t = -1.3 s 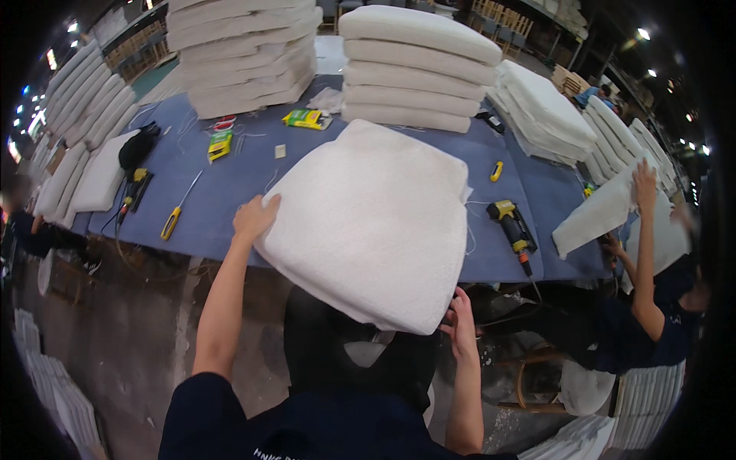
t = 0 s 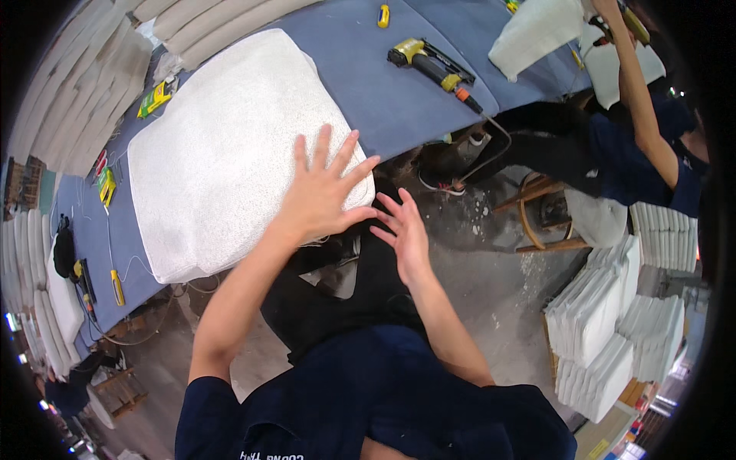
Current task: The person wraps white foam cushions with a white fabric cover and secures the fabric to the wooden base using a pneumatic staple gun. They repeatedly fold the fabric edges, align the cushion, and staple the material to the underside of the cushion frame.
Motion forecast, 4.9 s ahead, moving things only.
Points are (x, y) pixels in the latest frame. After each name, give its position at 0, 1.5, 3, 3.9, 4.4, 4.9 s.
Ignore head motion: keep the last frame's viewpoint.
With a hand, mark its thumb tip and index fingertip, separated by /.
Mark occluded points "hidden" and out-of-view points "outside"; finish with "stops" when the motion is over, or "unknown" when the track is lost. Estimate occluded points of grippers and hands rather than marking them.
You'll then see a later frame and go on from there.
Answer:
white fabric-covered seat cushion with wooden base: (236, 155) (253, 147) (25, 245) (26, 271) (24, 251) (50, 239)
left hand: (364, 200)/(370, 151) (378, 203)/(374, 195) (58, 344)/(37, 290) unknown
right hand: (406, 203)/(399, 190) (367, 175)/(345, 175) (77, 307)/(84, 293) (92, 315)/(87, 304) (54, 297)/(77, 310) (96, 309)/(83, 301)

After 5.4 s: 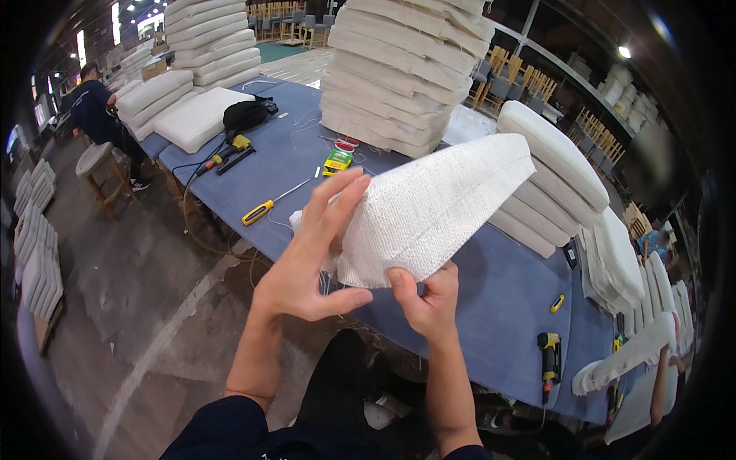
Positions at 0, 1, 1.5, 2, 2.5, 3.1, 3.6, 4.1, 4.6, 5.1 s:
white fabric-covered seat cushion with wooden base: (423, 213) (409, 139) (410, 143) (416, 152) (436, 160) (463, 286) (450, 301) (442, 328) (494, 282) (449, 300)
yellow and black pneumatic staple gun: (550, 359) (553, 355) (536, 302) (458, 194) (463, 226) (547, 362) stops
left hand: (370, 288)/(360, 174) (382, 58)/(369, 40) (426, 82)/(420, 48) (381, 145)/(395, 100) (388, 160)/(407, 115) (397, 252)/(399, 223) (358, 268)/(355, 251) (355, 311)/(354, 294) (397, 391)/(401, 381) (389, 416)/(400, 410)
right hand: (388, 269)/(388, 264) (539, 359)/(552, 348) (528, 305)/(526, 306) (420, 198)/(431, 178) (422, 231)/(439, 204) (498, 364)/(516, 354) (477, 380)/(467, 366) (478, 378)/(489, 364) (578, 286)/(603, 269) (449, 322)/(464, 308)

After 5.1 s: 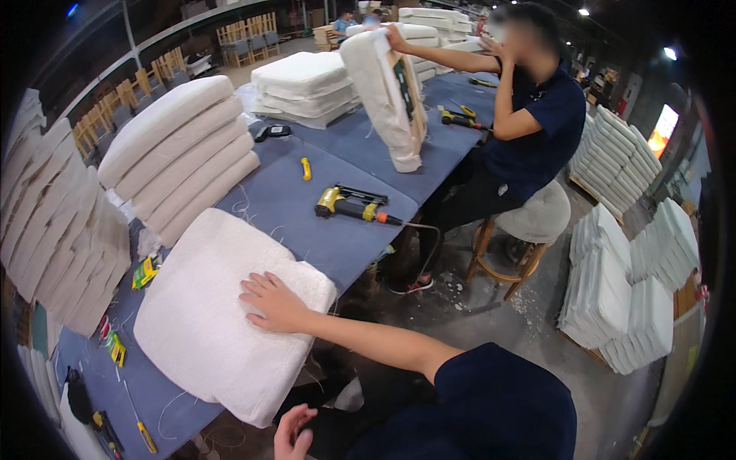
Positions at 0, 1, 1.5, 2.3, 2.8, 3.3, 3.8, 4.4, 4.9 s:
left hand: (309, 428)/(311, 410) outside outside outside outside outside (404, 440)/(421, 424) (342, 427)/(346, 414) outside/(406, 444)
right hand: (252, 319)/(244, 297) (254, 308)/(248, 297) (253, 308)/(248, 298) (255, 305)/(250, 299) (254, 305)/(250, 299) (254, 305)/(250, 298) (257, 306)/(253, 300) (257, 301)/(256, 299) (254, 296)/(252, 296)

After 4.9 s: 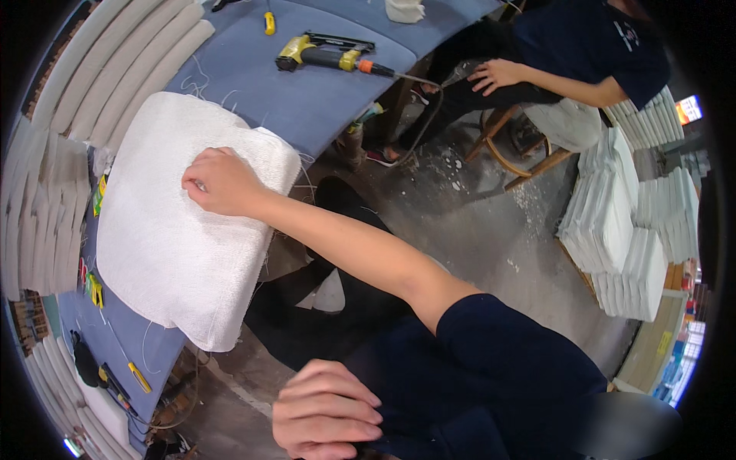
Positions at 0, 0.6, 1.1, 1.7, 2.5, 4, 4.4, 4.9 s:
white fabric-covered seat cushion with wooden base: (190, 216) (190, 216) (192, 216) (189, 215) (199, 229) (199, 231) (159, 209) (86, 132)
left hand: outside/(377, 426) (186, 315)/(171, 301) (218, 348)/(223, 331) (228, 323)/(227, 314) (203, 354)/(209, 338) (203, 361)/(197, 352) (181, 366)/(171, 345) (73, 302)/(17, 219)
right hand: (190, 188)/(190, 188) (193, 188)/(194, 189) (199, 183)/(199, 182) (196, 188)/(195, 190) (314, 189)/(306, 205) (305, 179)/(291, 188) (252, 102)/(216, 115) (55, 94)/(56, 150)

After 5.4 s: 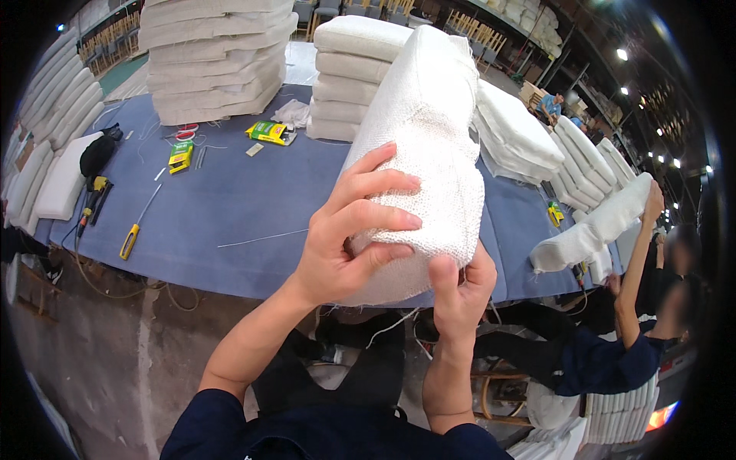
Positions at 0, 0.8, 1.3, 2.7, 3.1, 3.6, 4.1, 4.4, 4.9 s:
white fabric-covered seat cushion with wooden base: (414, 167) (408, 161) (394, 142) (391, 155) (389, 146) (363, 167) (363, 158) (344, 144) (291, 120)
left hand: (408, 267)/(410, 230) (392, 271)/(391, 221) (384, 249)/(385, 204) (380, 256)/(349, 178) (358, 197)/(334, 135) (375, 252)/(313, 154) (354, 227)/(269, 141) (337, 216)/(252, 137) (362, 67)/(301, 9)
right hand: (436, 266)/(435, 220) (428, 240)/(410, 214) (368, 259)/(404, 205) (423, 235)/(407, 203) (421, 197)/(405, 175) (410, 226)/(383, 188) (390, 214)/(374, 180) (372, 239)/(364, 238) (256, 283)/(249, 261)

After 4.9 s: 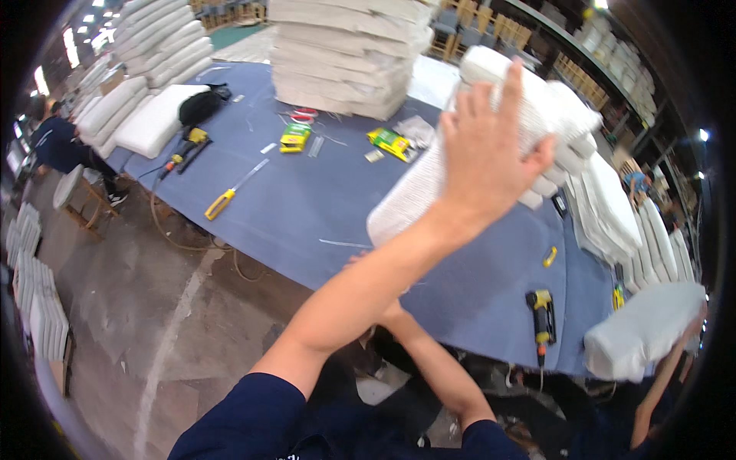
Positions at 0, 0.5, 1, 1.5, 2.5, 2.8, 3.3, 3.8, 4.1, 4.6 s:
white fabric-covered seat cushion with wooden base: (471, 167) (502, 126) (519, 154) (515, 203) (529, 252) (525, 253) (491, 195) (507, 193) (520, 196) (525, 198)
yellow and black pneumatic staple gun: (542, 319) (542, 319) (542, 319) (542, 319) hidden hidden (540, 322) (558, 294) (544, 327) (529, 297)
small beige card piece: (374, 155) (399, 203) (425, 257) (448, 309) (541, 287) (528, 268) (509, 306) (509, 306) (509, 306) hidden
left hand: (546, 143)/(512, 62) (529, 103)/(503, 33) (538, 129)/(509, 59) (508, 237)/(458, 167) (532, 310)/(523, 247) (529, 300)/(516, 238) (465, 187)/(467, 147) (472, 194)/(481, 156) (467, 208)/(483, 169) (462, 219)/(487, 181)
right hand: (352, 291)/(352, 267) (371, 180)/(375, 158) (372, 264)/(379, 241) (461, 314)/(457, 302) (544, 316)/(557, 305) (543, 303)/(551, 301) (528, 321)/(547, 305) (541, 306)/(551, 287) (499, 307)/(519, 272) (497, 285)/(514, 257)

